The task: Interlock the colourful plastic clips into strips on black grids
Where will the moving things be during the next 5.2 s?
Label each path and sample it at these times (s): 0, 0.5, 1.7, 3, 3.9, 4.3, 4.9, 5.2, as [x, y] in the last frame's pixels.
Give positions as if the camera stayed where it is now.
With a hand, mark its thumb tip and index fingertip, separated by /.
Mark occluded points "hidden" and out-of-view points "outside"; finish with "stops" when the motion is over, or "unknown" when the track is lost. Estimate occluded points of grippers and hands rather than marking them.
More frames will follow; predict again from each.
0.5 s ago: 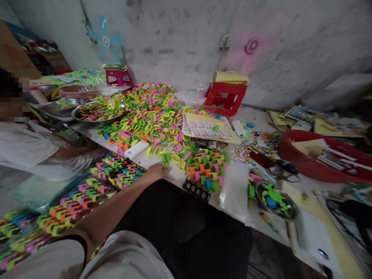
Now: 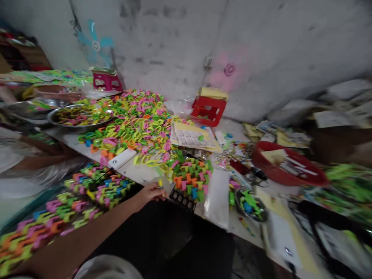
orange plastic clip: hidden hidden [191, 201] [181, 185] stops
green plastic clip: [159, 184] [164, 186] [175, 188] [177, 182] stops
yellow plastic clip: hidden hidden hidden hidden hidden [164, 164] [186, 222] [199, 209]
left hand: [166, 190]/[166, 191] [171, 192]/[172, 192] [173, 195]/[174, 191] [180, 192]/[181, 179] [162, 169]/[166, 166] [157, 166]/[160, 162] [176, 230]/[178, 220] [176, 192]/[183, 185]

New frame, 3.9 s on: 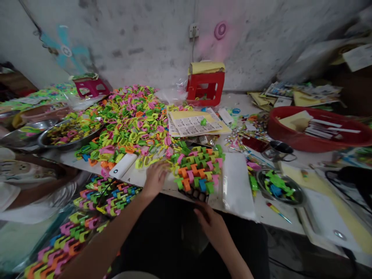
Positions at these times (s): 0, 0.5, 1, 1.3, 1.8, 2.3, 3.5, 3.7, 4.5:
yellow plastic clip: hidden [167, 164] [205, 240] [217, 212] [202, 199] hidden [198, 197] stops
yellow plastic clip: hidden hidden hidden hidden hidden hidden hidden [155, 163] [176, 248]
left hand: [166, 170]/[170, 165] [161, 167]/[164, 162] [195, 245]/[194, 232] [186, 196]/[193, 187] [195, 206]/[197, 192] [196, 196]/[202, 190] [185, 187]/[185, 178] [154, 168]/[155, 162] [175, 249]/[179, 245]
right hand: [196, 209]/[193, 201] [194, 212]/[197, 196] [183, 239]/[182, 233] [201, 202]/[199, 199] [198, 202]/[192, 198] [195, 198]/[190, 197] [196, 200]/[195, 193] [202, 214]/[199, 208] [182, 244]/[174, 239]

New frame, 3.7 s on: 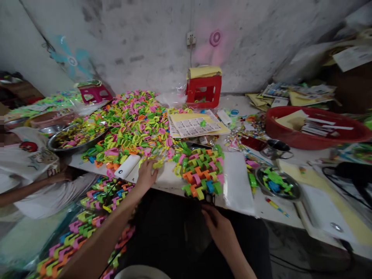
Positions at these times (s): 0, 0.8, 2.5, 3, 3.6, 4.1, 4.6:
yellow plastic clip: [158, 164] [179, 241] [211, 197] [210, 200] [208, 196] stops
yellow plastic clip: hidden hidden hidden hidden [148, 161] [149, 165] [197, 244]
left hand: [157, 168]/[158, 162] [178, 241]/[182, 237] [214, 199]/[210, 193] [216, 205]/[212, 194] [148, 168]/[145, 164] [145, 169]/[143, 169] [192, 234]/[190, 237]
right hand: [204, 211]/[201, 206] [185, 239]/[177, 234] [204, 199]/[199, 193] [208, 203]/[201, 199] [204, 206]/[204, 200] [203, 230]/[198, 228] [193, 234]/[192, 236]

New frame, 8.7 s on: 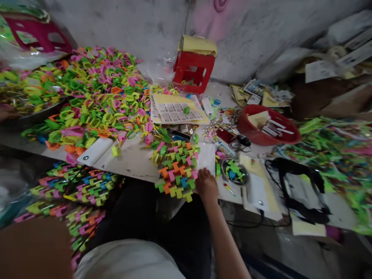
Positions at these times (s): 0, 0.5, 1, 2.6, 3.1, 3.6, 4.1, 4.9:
clear plastic bag: [206, 159] [218, 157] [246, 142] [193, 130] [184, 157] [182, 163] stops
right hand: [199, 176]/[198, 170] [231, 156]/[229, 157] [280, 128]/[267, 134] [234, 173]/[227, 179] [214, 183]/[206, 185] [203, 193]/[217, 180] [198, 190]/[198, 192] unknown

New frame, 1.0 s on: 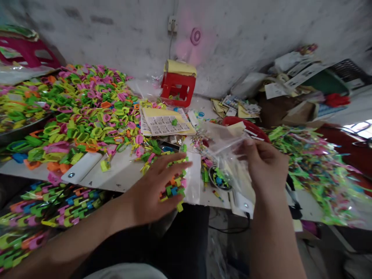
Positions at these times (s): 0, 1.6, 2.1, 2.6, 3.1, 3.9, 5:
clear plastic bag: [224, 151] [180, 142] [174, 168] [172, 174] [172, 173] stops
right hand: [246, 140]/[239, 144] [217, 179]/[212, 185] [201, 190]/[195, 193] [193, 201]/[204, 187] [188, 199]/[188, 200] unknown

